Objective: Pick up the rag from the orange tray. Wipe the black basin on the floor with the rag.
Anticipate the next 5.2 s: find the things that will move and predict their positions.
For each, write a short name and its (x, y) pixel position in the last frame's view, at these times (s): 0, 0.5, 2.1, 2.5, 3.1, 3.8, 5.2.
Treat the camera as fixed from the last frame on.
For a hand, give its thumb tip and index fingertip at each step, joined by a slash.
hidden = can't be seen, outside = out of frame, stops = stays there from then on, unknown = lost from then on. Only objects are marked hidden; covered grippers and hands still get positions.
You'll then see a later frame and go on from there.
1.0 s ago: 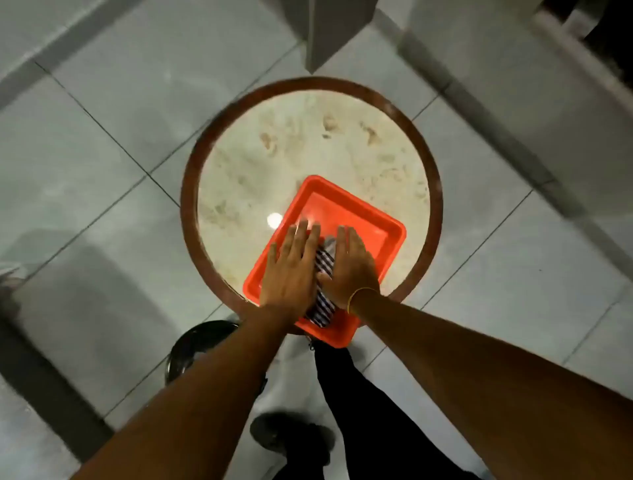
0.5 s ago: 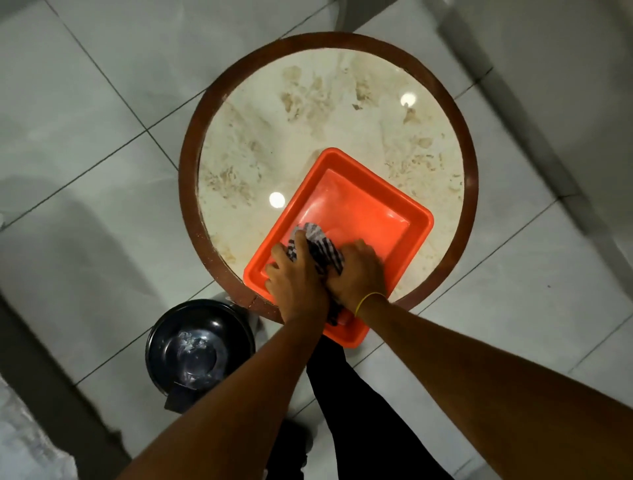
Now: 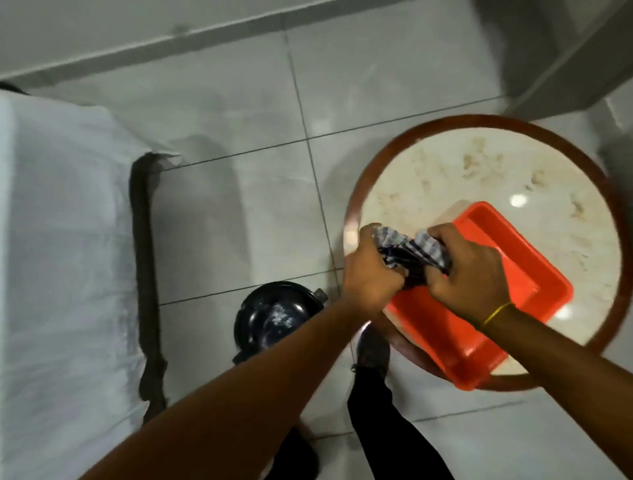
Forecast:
blue and white checkered rag: (410, 253) (248, 280) (290, 314) (291, 348) (284, 350) (274, 318) (270, 313)
left hand: (402, 272)/(382, 228) (249, 283)/(239, 279) (228, 357)/(238, 360) stops
right hand: (434, 268)/(429, 240) (280, 289)/(266, 277) (280, 315)/(304, 302) (287, 340)/(324, 347) (284, 370)/(261, 368) (271, 305)/(287, 285) (260, 316)/(273, 288)

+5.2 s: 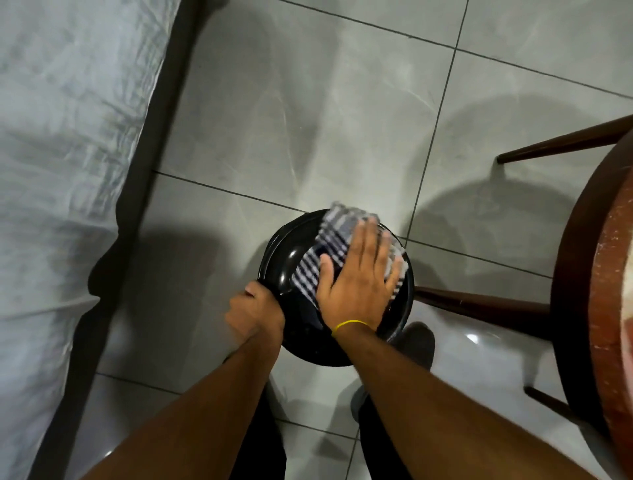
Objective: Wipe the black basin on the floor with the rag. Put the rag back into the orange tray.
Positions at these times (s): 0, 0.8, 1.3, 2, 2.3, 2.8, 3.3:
blue and white checkered rag: (346, 257) (348, 266) (363, 288) (341, 328) (345, 334) (458, 350) hidden
left hand: (246, 286)/(260, 301) (245, 285)/(261, 300) (252, 286)/(266, 299) (252, 284)/(262, 298) (335, 299)/(337, 264) (413, 338)/(432, 340) unknown
right hand: (328, 255)/(369, 223) (359, 307)/(314, 305) (340, 328)/(309, 293) (308, 300)/(354, 286) (347, 345)/(391, 325) (464, 343)/(466, 350) unknown

